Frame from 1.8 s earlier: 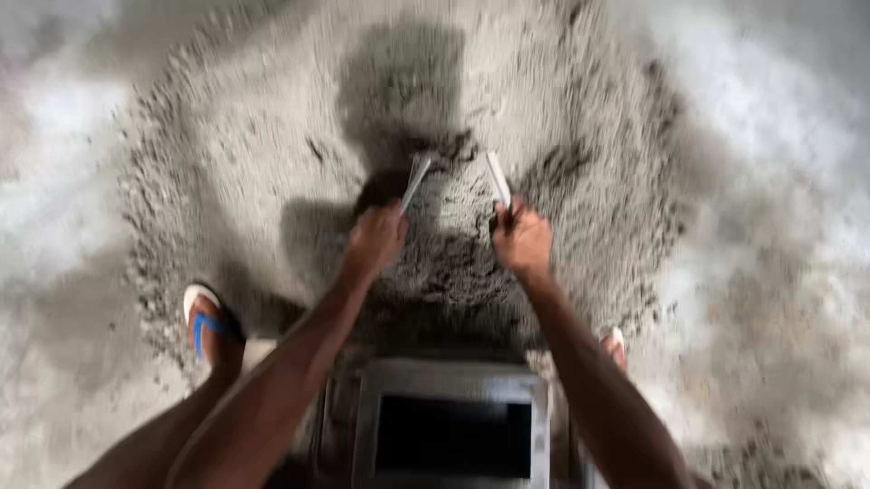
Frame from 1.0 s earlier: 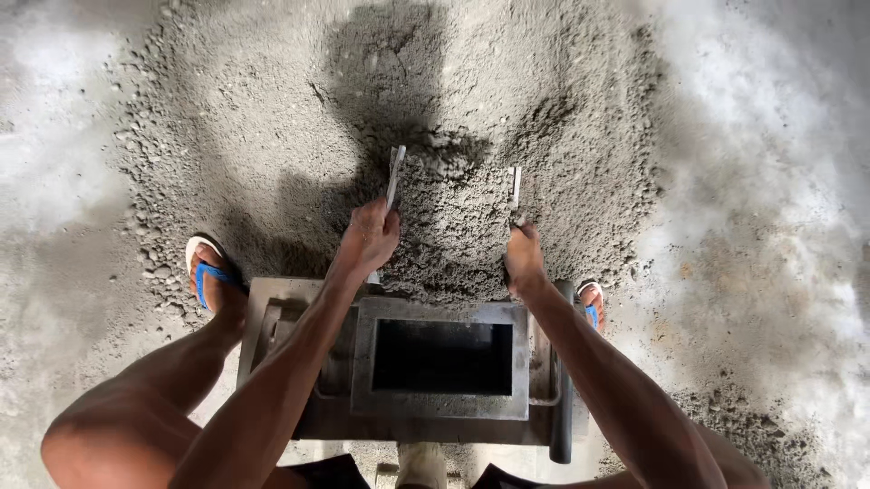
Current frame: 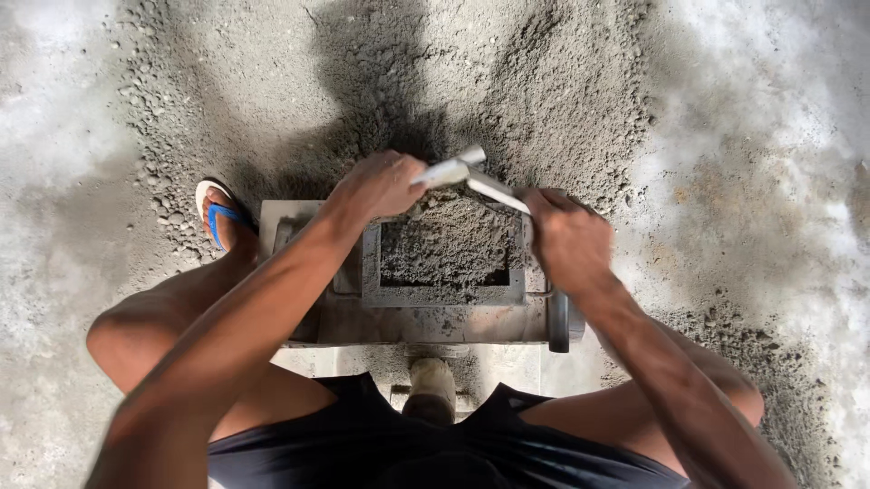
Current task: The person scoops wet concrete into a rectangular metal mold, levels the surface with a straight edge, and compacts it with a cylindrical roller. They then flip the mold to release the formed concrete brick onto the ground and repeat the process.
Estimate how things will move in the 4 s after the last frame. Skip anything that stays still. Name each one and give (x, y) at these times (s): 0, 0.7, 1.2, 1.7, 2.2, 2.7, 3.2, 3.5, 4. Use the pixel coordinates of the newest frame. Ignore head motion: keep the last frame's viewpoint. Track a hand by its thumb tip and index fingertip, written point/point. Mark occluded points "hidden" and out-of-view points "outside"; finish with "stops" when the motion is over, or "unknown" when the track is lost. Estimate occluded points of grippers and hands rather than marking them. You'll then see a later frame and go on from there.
metal scraper plate: (442, 173) (382, 116) (369, 167) (413, 227) (428, 201) (402, 127) (360, 121) (361, 163) (421, 219)
metal scraper plate: (499, 194) (450, 165) (420, 201) (505, 216) (500, 261) (479, 184) (411, 171) (418, 194) (474, 220)
left hand: (419, 185)/(419, 183) (380, 119)/(376, 124) (378, 203)/(360, 192) (427, 272)/(406, 242) (409, 223)/(421, 200) (374, 149)/(396, 129) (350, 128)/(344, 112) (359, 193)/(350, 175) (430, 270)/(414, 233)
right hand: (538, 221)/(526, 210) (469, 166)/(473, 161) (468, 202)/(452, 194) (505, 274)/(509, 231) (542, 266)/(523, 263) (526, 194)/(503, 183) (432, 165)/(430, 159) (463, 192)/(458, 189) (502, 279)/(493, 239)

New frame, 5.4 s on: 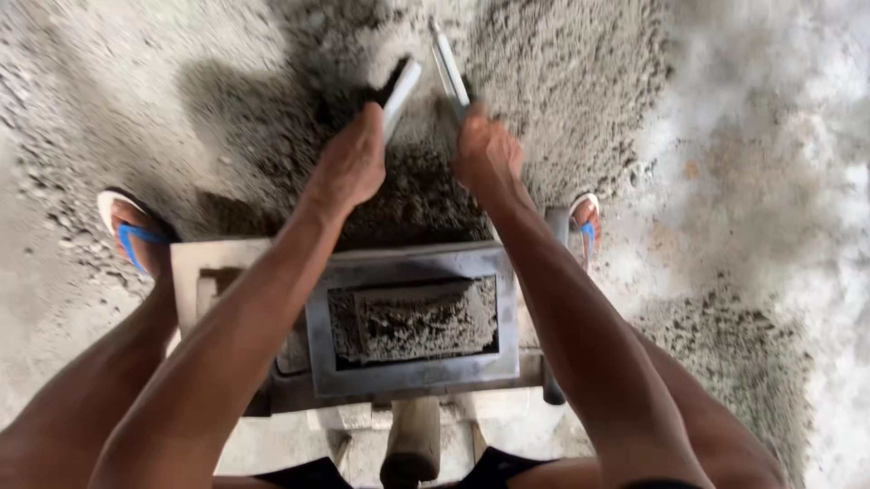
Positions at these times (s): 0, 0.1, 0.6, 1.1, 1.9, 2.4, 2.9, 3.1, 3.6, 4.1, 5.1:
metal scraper plate: (397, 103) (395, 102) (376, 114) stops
metal scraper plate: (451, 75) (456, 93) (470, 105) stops
wooden tamping block: hidden hidden outside outside outside (478, 337) (495, 440) outside (399, 411) (392, 396) (420, 394)
gray metal pipe: (556, 306) (556, 306) (556, 306) (556, 306) (556, 306) (555, 289) (696, 427) (517, 443) (455, 467) outside (467, 461)
left hand: (386, 149)/(383, 111) (379, 136)/(367, 108) (38, 319)/(17, 297) (148, 450)/(142, 452) (318, 384)/(278, 311) (497, 343)/(480, 287) (495, 338)/(483, 299) (430, 373)/(388, 256) (368, 350)/(358, 260) (360, 360)/(356, 266) (369, 360)/(358, 270)
right hand: (470, 110)/(487, 103) (462, 148)/(484, 127) outside outside (559, 252)/(563, 240) (549, 254)/(567, 243) (733, 340)/(649, 365) (490, 381)/(478, 393) (436, 416)/(428, 422) (453, 420)/(438, 438) (461, 393)/(437, 419)

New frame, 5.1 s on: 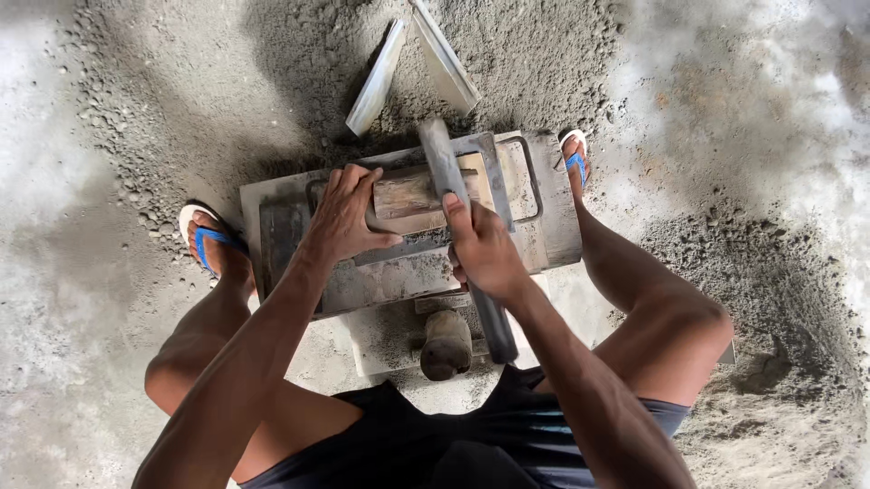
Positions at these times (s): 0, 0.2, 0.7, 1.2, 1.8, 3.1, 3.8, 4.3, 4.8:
wooden tamping block: (426, 193) (432, 192) (435, 193) (430, 195) (434, 193) (189, 366) (258, 381) stops
gray metal pipe: (468, 242) (455, 245) (448, 250) (460, 242) (518, 237) hidden (506, 180) stops
left hand: (400, 237)/(380, 171) (402, 236)/(375, 169) (400, 242)/(375, 172) (402, 235)/(377, 168) (452, 225)/(427, 159) (149, 395)/(119, 395) (188, 259)/(163, 233) (432, 261)/(400, 207) (682, 191)/(673, 141)
right hand: (454, 196)/(447, 236) (432, 202)/(435, 245) (408, 199)/(418, 240) (438, 210)/(443, 248) (505, 189)/(498, 233) (136, 405)/(125, 371) (261, 282)/(244, 261) (413, 233)/(389, 202) (772, 263)/(764, 246)

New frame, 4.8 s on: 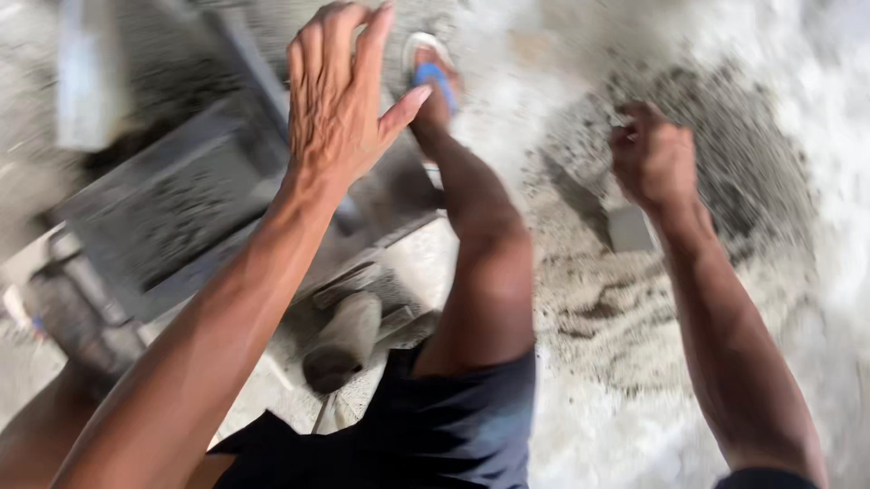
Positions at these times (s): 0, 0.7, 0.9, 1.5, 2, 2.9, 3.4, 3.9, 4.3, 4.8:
wide flat metal scraper: (628, 227) (626, 320) (535, 336) (570, 324) (703, 151) (162, 86) (139, 236) (181, 155) (112, 136) (122, 212)
left hand: (431, 83)/(387, 8) (632, 285)/(619, 278) (635, 286)/(622, 279) (685, 272)/(680, 262) (512, 90)/(510, 63) outside outside (23, 240)/(20, 195) (22, 239)/(24, 195) outside
right hand: (626, 127)/(617, 106) (641, 336)/(657, 329) (542, 329)/(532, 339) (587, 319)/(585, 328) (674, 184)/(692, 198) (225, 108)/(227, 86) (143, 238)/(166, 154) (193, 155)/(191, 53) (114, 132)/(131, 102) (114, 207)/(167, 190)

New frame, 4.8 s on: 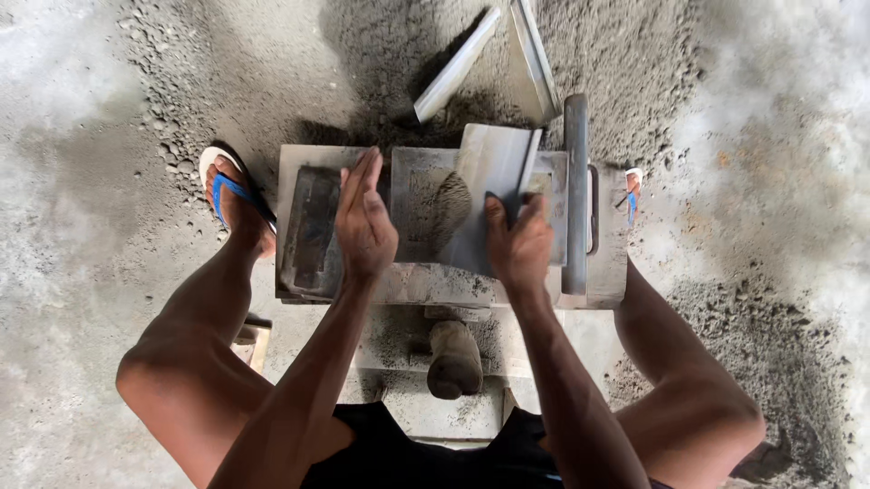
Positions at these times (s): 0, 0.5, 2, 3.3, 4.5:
wide flat metal scraper: (489, 200) (443, 220) (441, 231) (462, 216) (733, 418)
left hand: (367, 194)/(381, 154) (355, 188)/(368, 149) (404, 184)/(414, 145) (431, 189)/(431, 152) (799, 396)/(819, 380)
right hand: (491, 195)/(513, 200) (439, 225)/(482, 193) (438, 237)/(475, 210) (462, 231)/(476, 225) (765, 437)/(748, 427)

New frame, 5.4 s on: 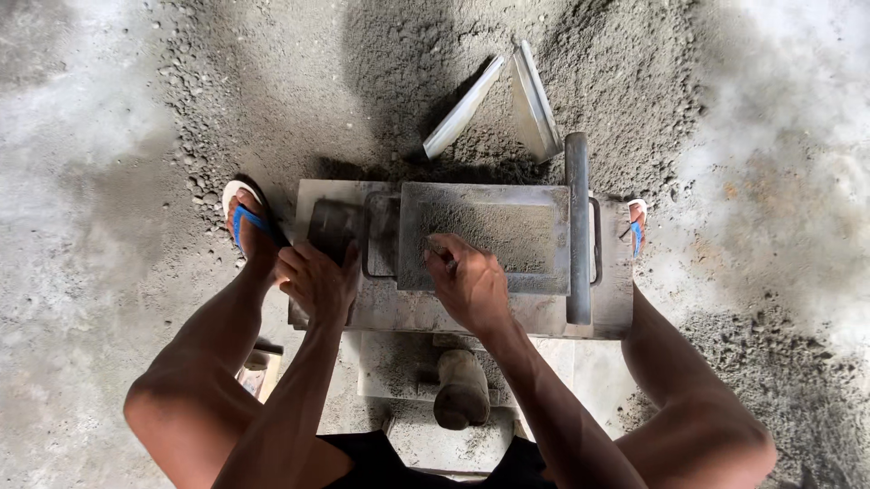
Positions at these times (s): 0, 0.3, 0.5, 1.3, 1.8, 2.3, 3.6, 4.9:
gray metal pipe: (578, 228) (578, 228) (578, 228) (575, 230) (588, 294) (514, 299) (500, 281) (505, 287)
dark metal press plate: (332, 251) (318, 245) (372, 236) (489, 236) (491, 235) (475, 239) (475, 241) (482, 233)
left hand: (354, 243)/(306, 251) (334, 242)/(295, 241) (391, 238)/(354, 226) (513, 262)/(508, 225) (525, 263)/(520, 206) (470, 276)/(456, 203) (466, 276)/(457, 202) (463, 273)/(451, 200)
right hand: (430, 254)/(429, 242) (513, 254)/(505, 249) (610, 273)/(631, 272) (606, 265)/(598, 262) (612, 271)/(612, 261) (523, 251)/(492, 285) (488, 244)/(485, 266) (496, 256)/(483, 282)

